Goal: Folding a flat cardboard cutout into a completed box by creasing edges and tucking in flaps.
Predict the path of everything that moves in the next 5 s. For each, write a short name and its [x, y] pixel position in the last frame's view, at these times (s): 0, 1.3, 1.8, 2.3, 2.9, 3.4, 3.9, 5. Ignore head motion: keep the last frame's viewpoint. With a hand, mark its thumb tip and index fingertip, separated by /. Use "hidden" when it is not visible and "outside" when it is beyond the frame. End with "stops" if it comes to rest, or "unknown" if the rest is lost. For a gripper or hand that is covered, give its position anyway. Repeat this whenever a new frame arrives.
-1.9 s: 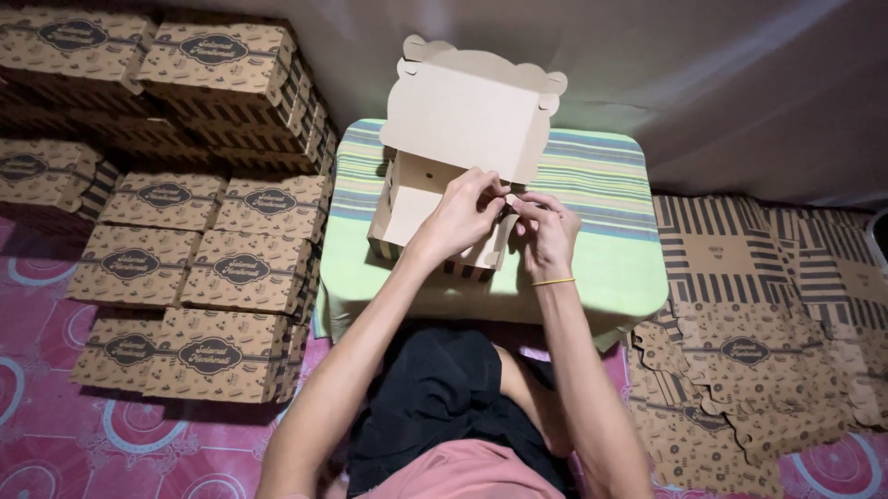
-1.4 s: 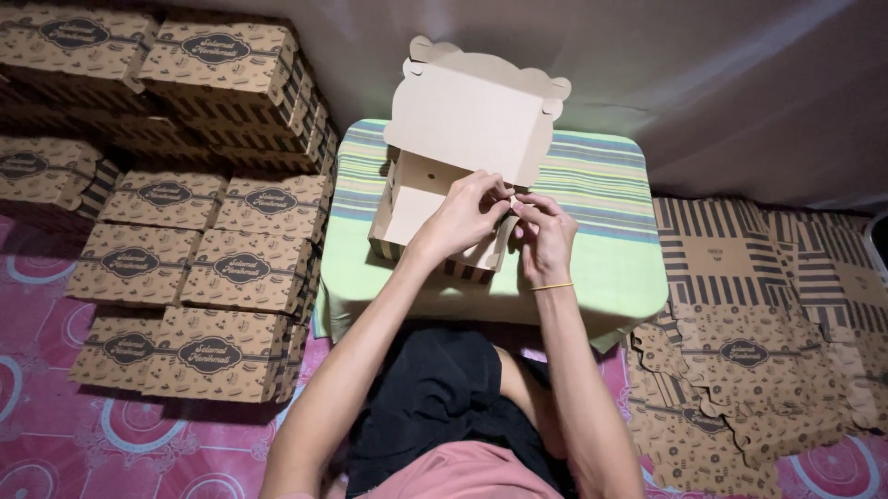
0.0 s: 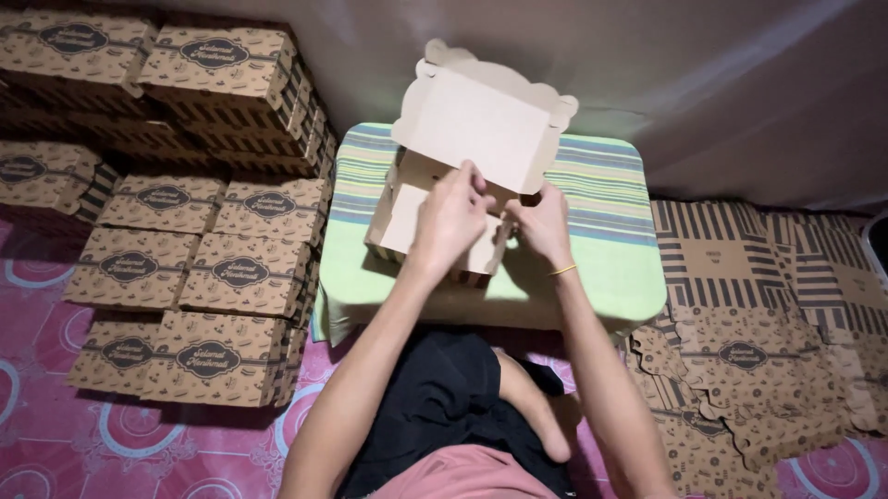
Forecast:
brown cardboard box with striped sides and scalloped lid: [463, 172] [495, 197] stops
left hand: [489, 204]/[480, 191] [431, 224]/[427, 209] [432, 219]/[425, 207] [434, 219]/[428, 207] [436, 218]/[428, 206] [436, 219]/[428, 207] [439, 221]/[431, 205] [437, 215]/[421, 200]
right hand: [512, 207]/[516, 203] [440, 214]/[440, 214] [444, 216]/[441, 214] [441, 215]/[441, 213] [449, 218]/[440, 213] [451, 221]/[437, 215] [452, 224]/[432, 212] [445, 211]/[446, 221]

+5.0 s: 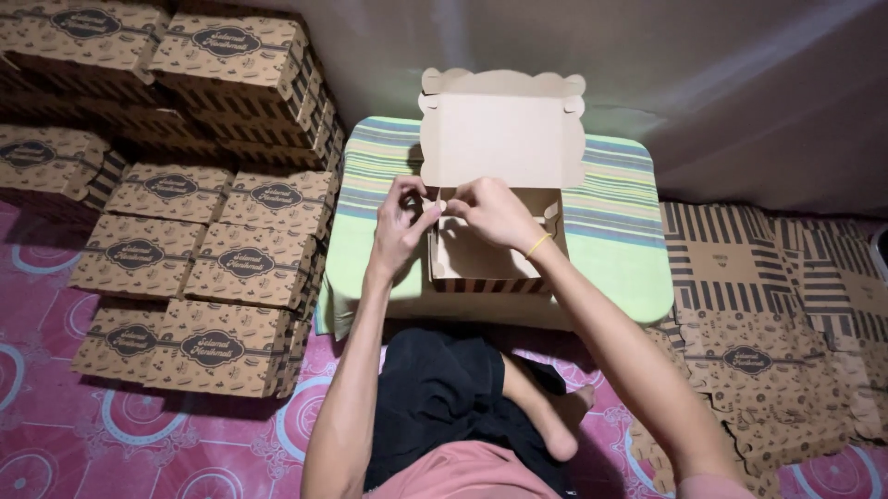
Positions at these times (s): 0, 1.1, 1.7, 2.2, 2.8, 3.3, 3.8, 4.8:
brown cardboard box with striped sides and scalloped lid: [499, 189] [500, 189] [501, 194] [465, 199] [498, 157] [491, 164] [494, 171] [496, 172]
left hand: [442, 209]/[426, 193] [426, 219]/[444, 207] [439, 214]/[422, 186] [406, 202]/[403, 192] [394, 203]/[394, 174] [390, 219]/[382, 202] [436, 258]/[425, 238] [429, 225]/[415, 203]
right hand: [450, 206]/[450, 215] [452, 212]/[457, 223] [434, 247]/[443, 234] [510, 254]/[495, 249] [558, 164]/[551, 161] [588, 229]/[590, 220] [545, 271]/[549, 269] [431, 252]/[427, 229]

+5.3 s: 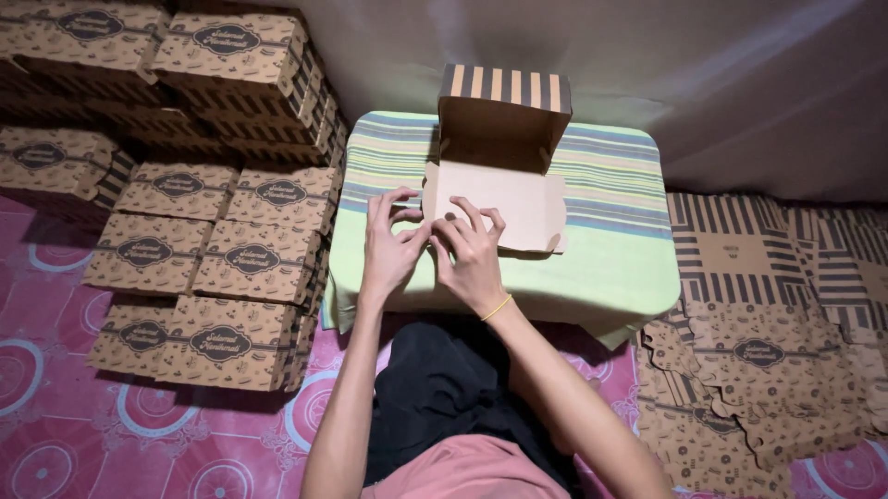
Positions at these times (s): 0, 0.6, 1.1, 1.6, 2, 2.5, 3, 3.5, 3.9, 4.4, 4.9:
left hand: [429, 226]/[415, 193] [434, 228]/[418, 189] [431, 223]/[417, 188] [430, 224]/[421, 194] [435, 230]/[438, 225] [431, 231]/[434, 233] [444, 234]/[438, 237] [445, 229]/[441, 229] [550, 262]/[552, 238] [550, 246]/[551, 226] [552, 241]/[550, 224]
right hand: [431, 236]/[432, 230] [431, 235]/[432, 227] [438, 238]/[430, 225] [441, 235]/[432, 229] [437, 235]/[442, 238] [439, 234]/[447, 241] [578, 233]/[587, 217] [546, 230]/[552, 225] [550, 234]/[553, 226] [555, 233]/[554, 222] [557, 233]/[568, 211]

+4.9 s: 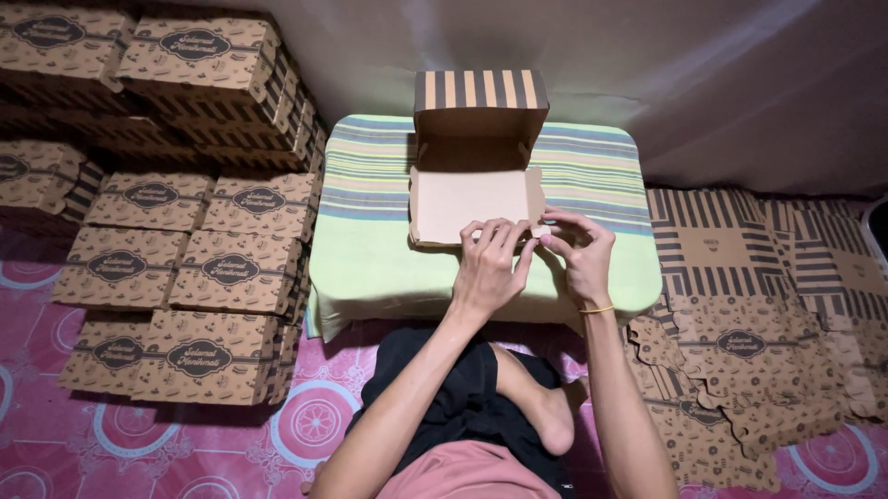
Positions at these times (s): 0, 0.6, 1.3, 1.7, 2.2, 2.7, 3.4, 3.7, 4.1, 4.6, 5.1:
right hand: [539, 234]/[550, 211] [531, 236]/[534, 224] [532, 237]/[535, 224] [530, 237]/[532, 226] stops

